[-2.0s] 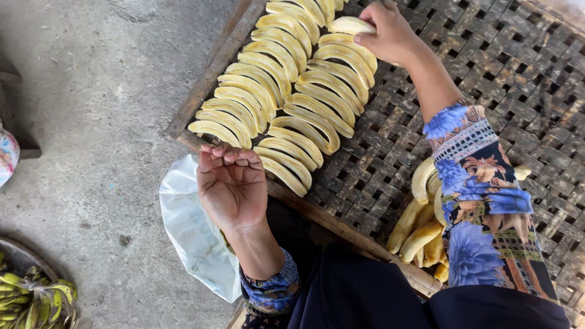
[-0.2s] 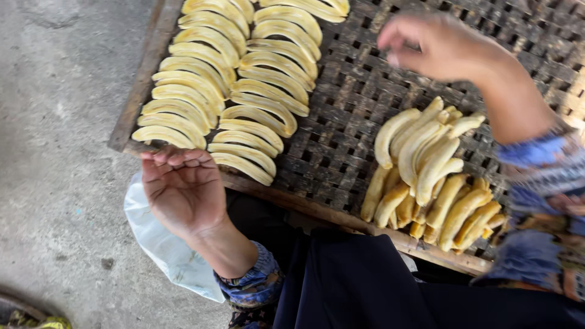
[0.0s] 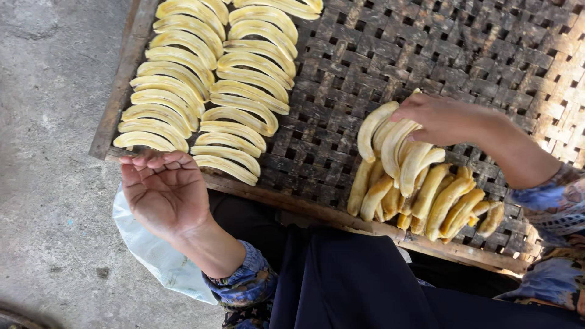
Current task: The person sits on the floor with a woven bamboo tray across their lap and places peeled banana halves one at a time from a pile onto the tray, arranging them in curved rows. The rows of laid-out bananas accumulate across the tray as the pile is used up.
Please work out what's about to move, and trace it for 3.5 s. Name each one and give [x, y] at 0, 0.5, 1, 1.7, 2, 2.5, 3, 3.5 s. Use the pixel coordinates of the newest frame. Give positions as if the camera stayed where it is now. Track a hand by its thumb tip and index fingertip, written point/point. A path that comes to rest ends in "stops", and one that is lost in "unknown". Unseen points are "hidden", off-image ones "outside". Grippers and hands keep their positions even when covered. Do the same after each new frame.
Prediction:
curved peeled banana half: [393, 143] [384, 139] outside outside outside stops
left hand: [124, 164]/[125, 164] [127, 163]/[130, 163] [136, 168]/[137, 163] [149, 168]/[151, 164] [149, 167]/[150, 163] [150, 166]/[153, 163] [142, 165]/[142, 161] [122, 157]/[126, 160]
right hand: [405, 136]/[389, 117] [386, 132]/[379, 124] outside outside outside outside [366, 24]/[363, 10] [408, 177]/[391, 166]

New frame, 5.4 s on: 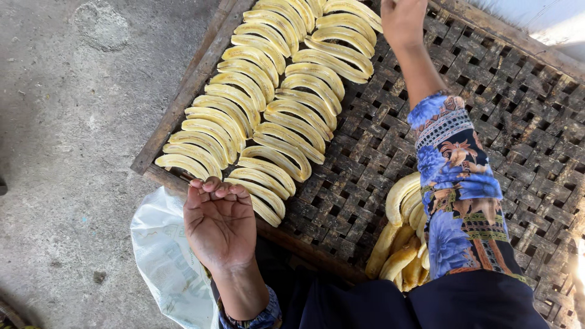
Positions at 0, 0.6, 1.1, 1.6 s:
pale peeled banana half: hidden hidden [438, 211] [427, 228]
left hand: [190, 190]/[195, 188] [192, 191]/[196, 190] [180, 187]/[183, 185] [169, 176]/[174, 180]

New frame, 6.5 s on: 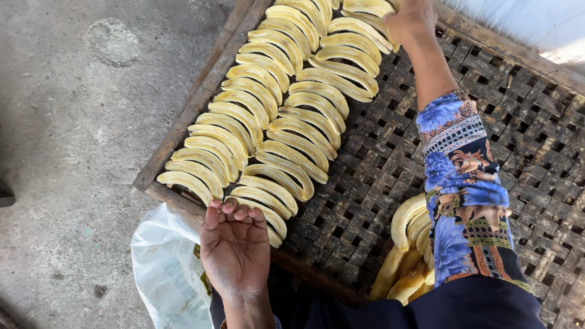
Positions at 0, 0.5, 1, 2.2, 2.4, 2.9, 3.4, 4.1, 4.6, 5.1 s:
arched peeled banana half: [403, 216] [403, 216] [403, 216] [410, 215] [392, 193] [318, 238] [316, 245] stops
curved peeled banana half: hidden hidden hidden [411, 211] [394, 191] [310, 232] [313, 230] [322, 223] [322, 226] [320, 232]
left hand: [208, 211]/[216, 207] [208, 210]/[217, 209] [200, 202]/[204, 204] [150, 205]/[153, 206] [156, 203]/[159, 201] [151, 203]/[154, 201] [154, 201]/[157, 198] [158, 199]/[162, 196] stops

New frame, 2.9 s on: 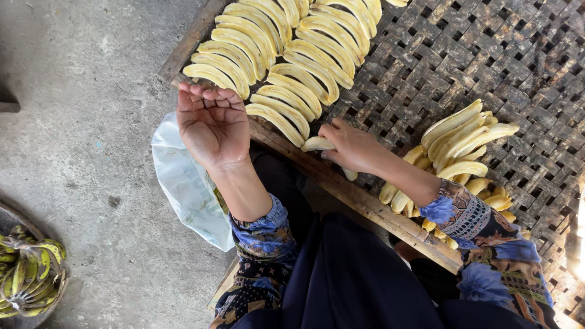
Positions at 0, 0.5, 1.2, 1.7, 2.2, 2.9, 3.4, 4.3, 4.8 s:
curved peeled banana half: [326, 143] [333, 134] [339, 135] [339, 137] stops
short peeled banana half: [462, 168] [462, 168] [462, 168] [462, 168] [462, 168] [452, 178] [346, 122] [345, 129] [345, 129]
right hand: [326, 158]/[326, 140] [327, 143]/[337, 128] [358, 150]/[360, 145] [352, 142]/[345, 132] [407, 185]/[393, 163] [448, 188]/[449, 178] [331, 121]/[333, 115] [452, 148]/[435, 135] [441, 162]/[443, 153]

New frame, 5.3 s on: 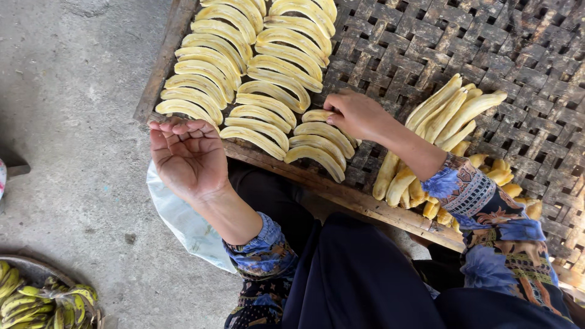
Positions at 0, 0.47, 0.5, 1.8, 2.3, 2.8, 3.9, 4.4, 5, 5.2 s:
thin peeled banana half: hidden hidden hidden [354, 100] [338, 109] [341, 114] stops
peeled banana half: hidden hidden hidden hidden hidden [437, 117] [332, 97] [345, 100] [351, 107] [351, 107]
peeled banana half: hidden hidden hidden hidden hidden [445, 116] [335, 94] [337, 91] [348, 73] [351, 88]
left hand: [152, 129]/[154, 128] [245, 86]/[257, 71] [260, 80]/[270, 67] [333, 83]/[336, 94] [318, 101]/[318, 98] [311, 102]/[310, 101] [302, 96]/[300, 93] [303, 93]/[305, 94] [301, 76]/[301, 72] [314, 81]/[319, 76]
right hand: [325, 119]/[331, 114] [431, 111]/[419, 98] [444, 111]/[434, 95] [364, 107]/[369, 104] [353, 115]/[357, 109] [448, 113]/[444, 100] [333, 106]/[334, 89] [335, 98]/[338, 86] [346, 80]/[354, 74] [357, 100]/[360, 94]

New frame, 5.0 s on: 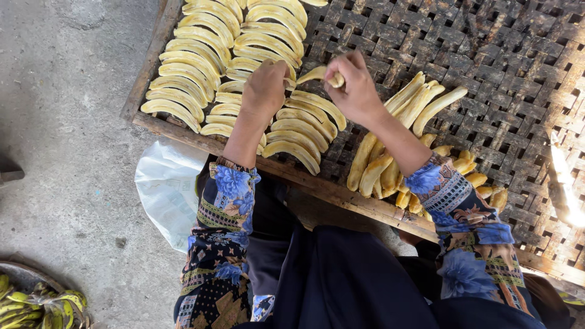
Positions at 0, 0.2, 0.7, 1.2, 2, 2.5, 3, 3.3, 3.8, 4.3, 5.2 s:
peeled banana half: [321, 73] [327, 88] [326, 94] [332, 96] stops
pale yellow banana half: hidden hidden [397, 99] [397, 99] [393, 99] [373, 99] [339, 86] stops
pale yellow banana half: hidden hidden hidden hidden [396, 95] [375, 95] [334, 82] [339, 83] [335, 83] [334, 79] [335, 75]
left hand: [282, 80]/[283, 76] [295, 84]/[300, 80] [301, 91]/[308, 83] [307, 88]/[307, 79] [297, 74]/[297, 62] [310, 79]/[307, 67] [301, 83]/[298, 76] [299, 88]/[303, 78] [297, 94]/[296, 85] [296, 90]/[297, 85] [303, 88]/[315, 81]
right hand: [323, 82]/[330, 75] [337, 102]/[340, 96] [345, 107]/[338, 103] [421, 128]/[392, 113] [409, 105]/[415, 94] [376, 78]/[373, 83] [322, 94]/[318, 69] [323, 95]/[324, 74] [317, 89]/[321, 73] [316, 82]/[320, 64] [357, 83]/[358, 81]

